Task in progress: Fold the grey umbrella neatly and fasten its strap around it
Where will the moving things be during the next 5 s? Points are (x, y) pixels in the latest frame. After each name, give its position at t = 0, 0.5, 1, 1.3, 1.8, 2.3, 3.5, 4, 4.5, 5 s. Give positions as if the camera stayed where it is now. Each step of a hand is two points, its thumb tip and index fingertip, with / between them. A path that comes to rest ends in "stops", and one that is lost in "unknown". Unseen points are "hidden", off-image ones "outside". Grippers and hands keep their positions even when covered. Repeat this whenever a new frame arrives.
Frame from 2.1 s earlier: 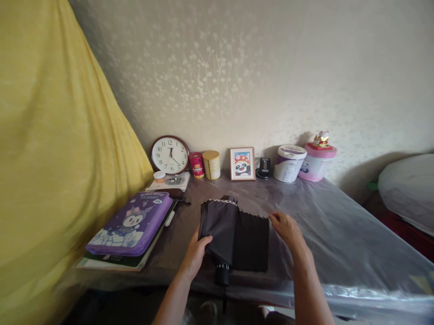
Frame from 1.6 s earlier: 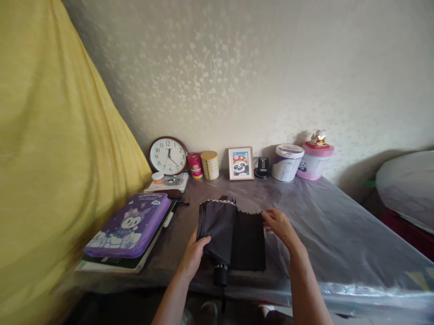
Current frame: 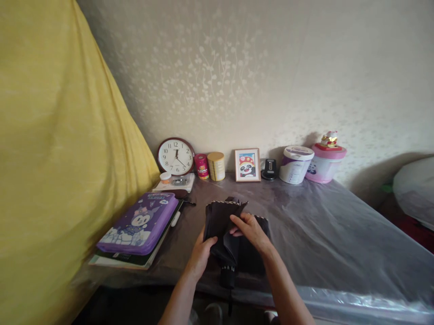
right hand: (230, 215)/(232, 223) (220, 221)/(217, 227) (250, 211)/(245, 210) (274, 219)/(269, 224) (268, 220)/(265, 221) (256, 230)/(259, 236) (226, 226)/(224, 230) (255, 214)/(250, 213) (263, 223)/(261, 226) (259, 219)/(260, 214)

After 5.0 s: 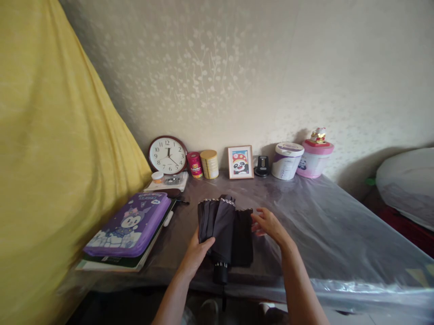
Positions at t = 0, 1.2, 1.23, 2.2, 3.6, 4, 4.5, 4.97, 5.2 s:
right hand: (252, 214)/(253, 210) (222, 220)/(221, 225) (222, 220)/(220, 225) (253, 218)/(251, 223) (239, 227)/(242, 229) (229, 219)/(232, 223) (222, 221)/(217, 224) (239, 213)/(236, 212) (250, 218)/(248, 223)

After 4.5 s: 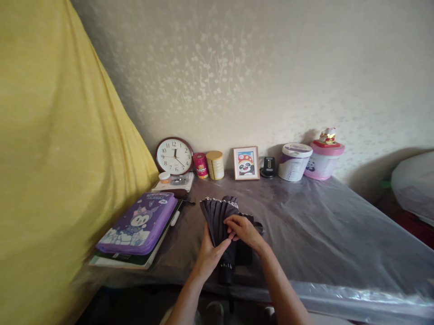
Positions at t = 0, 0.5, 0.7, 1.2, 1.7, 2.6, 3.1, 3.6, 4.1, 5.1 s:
dark grey folding umbrella: (226, 236) (226, 236) (226, 236) (226, 236) (226, 236) (225, 237) (224, 236) (224, 237) (224, 237) (233, 227)
right hand: (228, 223)/(224, 225) (245, 214)/(242, 213) (256, 220)/(255, 225) (253, 222)/(250, 223) (246, 223)/(249, 231) (229, 222)/(225, 226) (241, 218)/(236, 217) (248, 220)/(244, 221) (234, 224)/(233, 228) (237, 209)/(236, 208)

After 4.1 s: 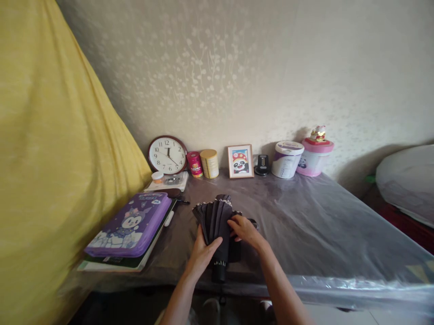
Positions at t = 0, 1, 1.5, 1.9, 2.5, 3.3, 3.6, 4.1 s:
dark grey folding umbrella: (219, 235) (228, 225) (238, 217) (236, 217) stops
left hand: (220, 236)/(209, 220) (226, 232)/(218, 218) (227, 236)/(248, 246) (236, 244)/(242, 248) (233, 240)/(243, 244) (238, 241)/(246, 241) (241, 246)/(246, 252) (243, 248)/(247, 249)
right hand: (228, 222)/(228, 226) (231, 207)/(231, 206) (246, 200)/(237, 202) (243, 202)/(240, 199) (245, 201)/(241, 199) (243, 202)/(239, 199) (243, 202)/(239, 199) (244, 203)/(242, 198)

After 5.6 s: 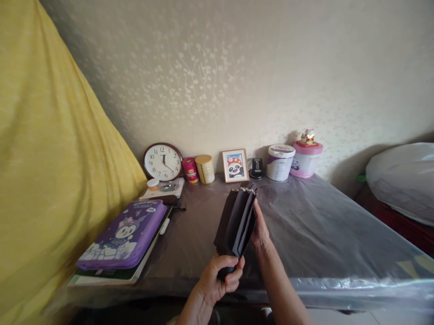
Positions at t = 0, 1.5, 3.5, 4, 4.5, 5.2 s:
dark grey folding umbrella: (236, 227) (243, 234) (246, 237) stops
left hand: (237, 260)/(241, 266) (250, 265)/(248, 271) (250, 266)/(243, 243) (250, 260)/(251, 255) (252, 260)/(248, 251) (250, 257)/(247, 250)
right hand: (253, 199)/(236, 204) (252, 201)/(247, 200) unknown

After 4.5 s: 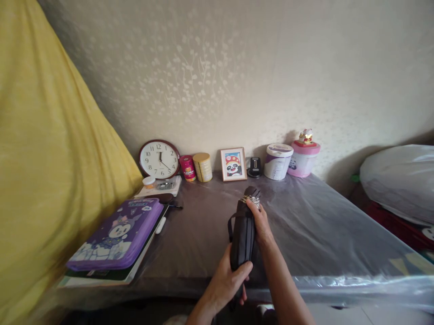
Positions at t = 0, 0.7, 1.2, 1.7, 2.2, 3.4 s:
left hand: (250, 260)/(246, 250) (248, 257)/(245, 249) (247, 251)/(242, 241) (245, 254)/(239, 241) (247, 256)/(236, 236) (247, 256)/(238, 235)

